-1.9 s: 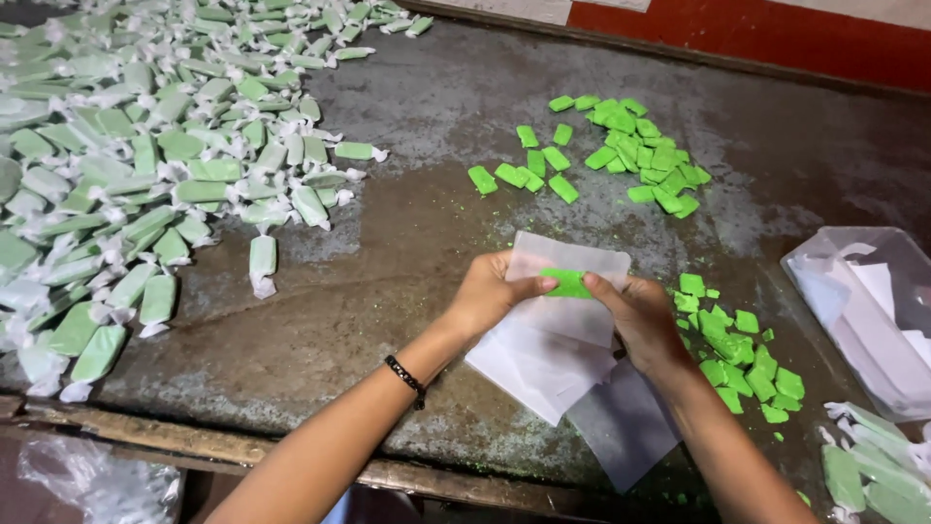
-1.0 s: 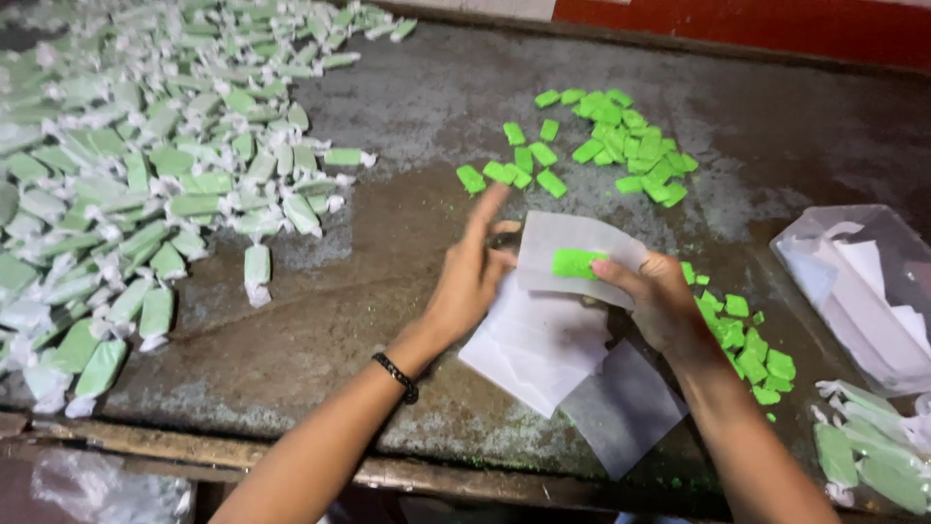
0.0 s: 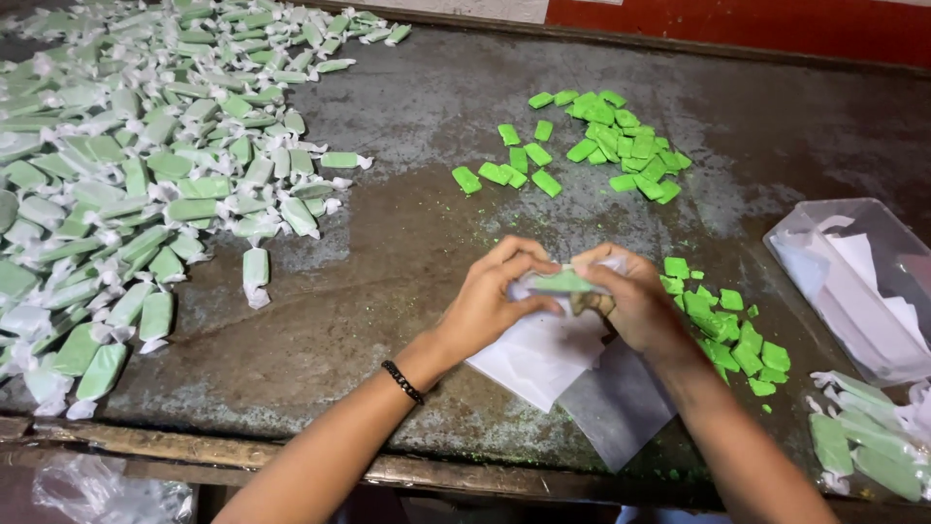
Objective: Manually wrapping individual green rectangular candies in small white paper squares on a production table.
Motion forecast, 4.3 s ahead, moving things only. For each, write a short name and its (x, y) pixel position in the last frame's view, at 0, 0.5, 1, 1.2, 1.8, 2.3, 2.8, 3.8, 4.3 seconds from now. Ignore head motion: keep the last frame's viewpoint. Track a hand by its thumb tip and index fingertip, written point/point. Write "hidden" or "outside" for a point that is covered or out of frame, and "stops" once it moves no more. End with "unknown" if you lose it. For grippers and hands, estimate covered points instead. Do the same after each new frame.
green rectangular candy: (561, 282) (572, 272) (540, 218) hidden hidden hidden hidden hidden hidden
white paper square: (561, 282) (572, 272) (543, 217) hidden hidden hidden hidden hidden hidden
green rectangular candy: (465, 179) (465, 179) (465, 179) (465, 179) (465, 179) (471, 182) (553, 262) (552, 287) (566, 285)
white paper square: hidden hidden hidden (540, 307) (543, 259) (633, 213) (564, 256) (555, 281) (564, 286)
left hand: (562, 306)/(559, 269) (546, 286)/(558, 274) (487, 235)/(504, 228) (497, 274)/(463, 250) (521, 268)/(515, 249) (491, 198)/(460, 157) (565, 300)/(533, 231) (549, 296)/(541, 222) (553, 298)/(548, 242)
right hand: (583, 270)/(575, 265) (597, 257)/(592, 261) (602, 247)/(585, 249) (577, 274)/(577, 263) (568, 274)/(571, 287) (650, 217)/(649, 216) (563, 265)/(552, 271) (554, 283)/(565, 263) (602, 254)/(601, 250)

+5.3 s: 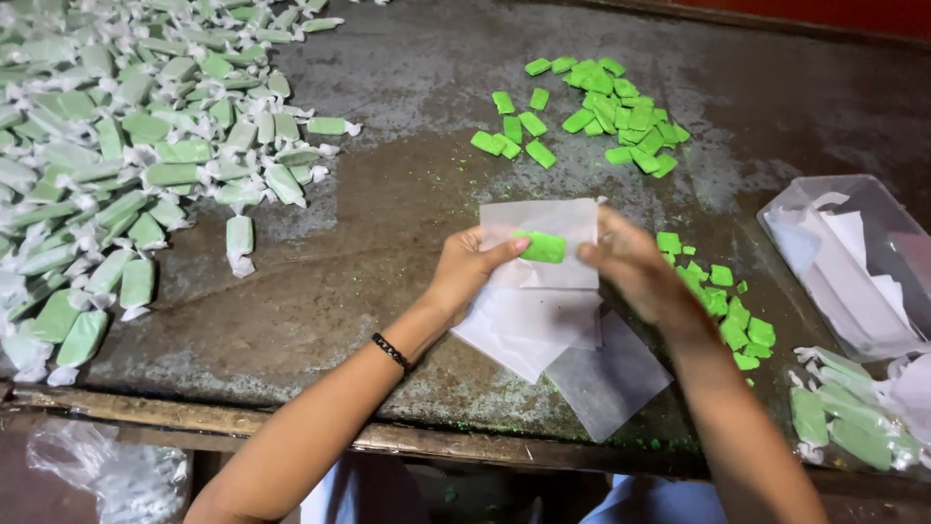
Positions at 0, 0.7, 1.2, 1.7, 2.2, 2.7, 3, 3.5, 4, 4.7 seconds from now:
green rectangular candy: (540, 247) (544, 255) (546, 250) (541, 255) (558, 239) (547, 262) (556, 267) (547, 248) (561, 246) hidden
white paper square: (540, 245) (548, 253) (554, 241) (546, 248) (564, 229) (551, 257) (559, 266) (549, 248) (561, 245) hidden
left hand: (531, 243)/(523, 238) (538, 257)/(533, 237) (542, 265)/(544, 261) (535, 249)/(528, 244) (529, 249)/(511, 245) (544, 259)/(546, 240) (544, 269)/(549, 264) (541, 260)/(540, 236) (535, 247)/(527, 272) (446, 188)/(442, 176)
right hand: (559, 256)/(561, 211) (555, 243)/(561, 253) (554, 253)/(560, 264) (562, 252)/(554, 248) (584, 241)/(605, 193) (566, 266)/(555, 237) (579, 251)/(570, 250) (578, 239)/(574, 236) (594, 232)/(595, 233) (563, 291)/(568, 273)

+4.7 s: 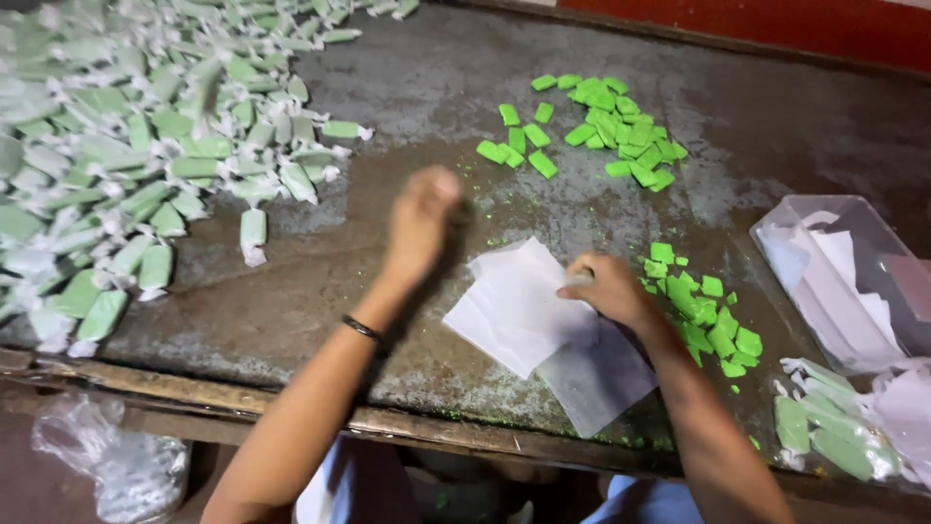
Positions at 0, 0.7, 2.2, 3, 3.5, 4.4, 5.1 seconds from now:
green rectangular candy: (492, 151) (492, 151) (542, 245) (549, 234) (534, 255) (547, 251) (543, 241)
white paper square: (535, 295) (547, 280) (543, 237) (550, 221) (537, 243) (546, 251) (543, 241)
left hand: (451, 189)/(447, 178) (525, 258)/(522, 270) (531, 248)/(517, 190) (527, 255)/(498, 151) (541, 253)/(536, 241) (542, 278)/(541, 258) (531, 256)/(530, 235)
right hand: (559, 293)/(565, 276) (564, 263)/(573, 258) (563, 244)/(565, 249) (570, 239)/(567, 229) (555, 255)/(553, 252) (567, 252)/(562, 246) (579, 242)/(580, 240)

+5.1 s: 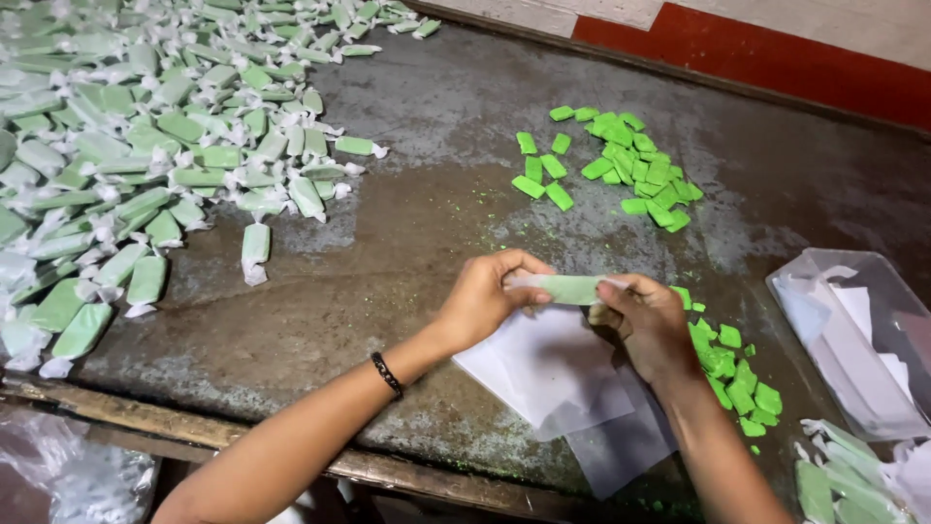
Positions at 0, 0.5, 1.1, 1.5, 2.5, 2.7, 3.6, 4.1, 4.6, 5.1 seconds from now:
green rectangular candy: (570, 290) (583, 294) (448, 196) (361, 133) stops
white paper square: (570, 290) (583, 294) (448, 196) (361, 133) stops
green rectangular candy: (528, 186) (528, 186) (528, 186) (531, 188) (602, 297) (576, 316) (590, 292) (579, 297) (574, 305) (576, 315)
white paper square: hidden hidden hidden hidden (540, 308) (550, 265) (584, 291) (588, 297) (586, 297) (576, 310)
left hand: (553, 302)/(553, 278) (554, 300)/(543, 306) (500, 230)/(515, 213) (510, 191)/(520, 188) (506, 294)/(496, 284) (508, 260)/(519, 253) (576, 299)/(575, 283) (544, 272)/(550, 236) (582, 306)/(568, 294) (573, 303)/(575, 289)
right hand: (602, 288)/(602, 286) (616, 283)/(624, 287) (650, 266)/(646, 264) (681, 257)/(680, 254) (616, 293)/(620, 285) (591, 309)/(595, 299) (600, 291)/(635, 249) (586, 299)/(595, 286) (592, 307)/(584, 300) (599, 308)/(589, 296)

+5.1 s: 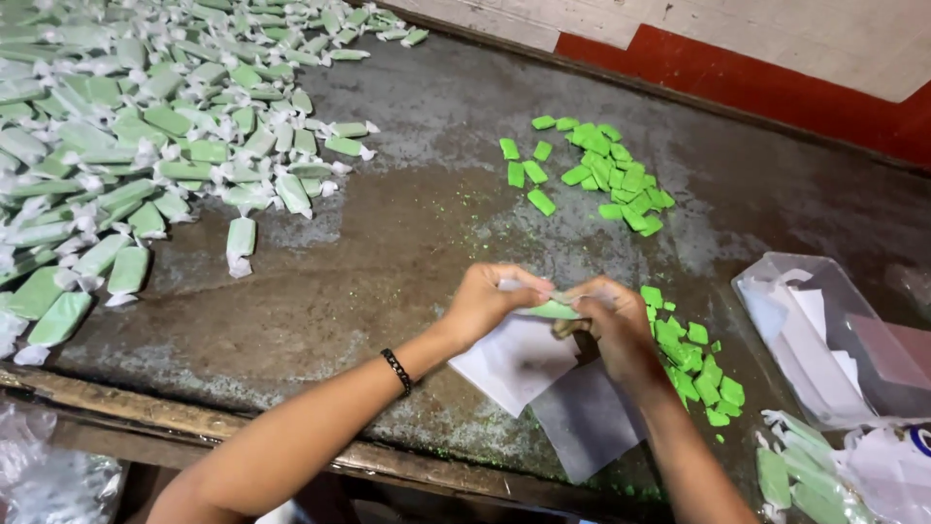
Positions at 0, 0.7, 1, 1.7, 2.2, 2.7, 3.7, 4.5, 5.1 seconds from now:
green rectangular candy: (551, 309) (566, 297) (581, 312) hidden hidden hidden hidden hidden hidden
white paper square: (551, 304) (566, 297) (581, 312) hidden hidden hidden hidden hidden hidden
green rectangular candy: (541, 202) (541, 202) (541, 202) (541, 202) (541, 202) (557, 213) (543, 295) (541, 298) (546, 305)
white paper square: hidden hidden hidden (517, 300) (556, 282) (693, 255) (539, 291) (537, 292) (550, 300)
left hand: (549, 297)/(551, 284) (551, 318)/(566, 288) (552, 321)/(549, 323) (488, 271)/(491, 272) (530, 248)/(539, 242) (543, 220)/(550, 194) (538, 291)/(533, 286) (532, 289)/(527, 270) (539, 314)/(530, 310)
right hand: (573, 303)/(564, 292) (593, 296)/(585, 295) (595, 291)/(604, 296) (553, 299)/(565, 282) (583, 283)/(591, 280) (711, 268)/(721, 257) (547, 306)/(550, 285) (552, 311)/(555, 290) (563, 318)/(560, 300)

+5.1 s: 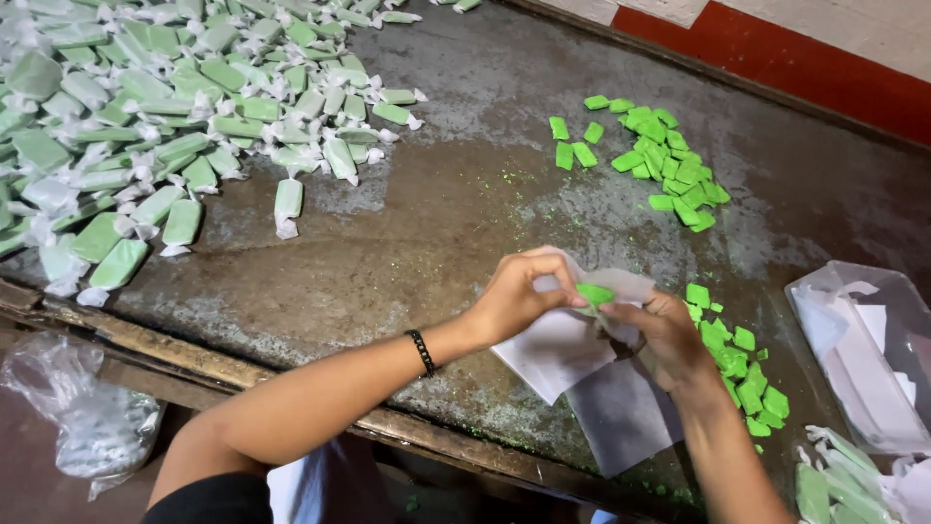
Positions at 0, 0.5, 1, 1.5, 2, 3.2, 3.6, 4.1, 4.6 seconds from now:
green rectangular candy: (594, 294) (587, 285) (596, 299) (587, 303) (601, 292) (612, 292) (593, 267) stops
white paper square: (596, 290) (590, 278) (593, 286) (589, 301) (597, 292) (612, 290) (593, 267) stops
left hand: (586, 303)/(577, 298) (575, 283)/(561, 279) (590, 304)/(579, 248) (582, 318)/(582, 298) (580, 297)/(595, 283) (583, 290)/(577, 292) (578, 276)/(569, 276) (580, 271)/(583, 253) (579, 267)/(583, 252)
right hand: (607, 309)/(604, 290) (621, 285)/(656, 258) (581, 320)/(612, 247) (603, 318)/(606, 310) (618, 280)/(620, 289) (600, 300)/(603, 282) (611, 305)/(660, 238) (629, 289)/(617, 304) (632, 296)/(621, 279)

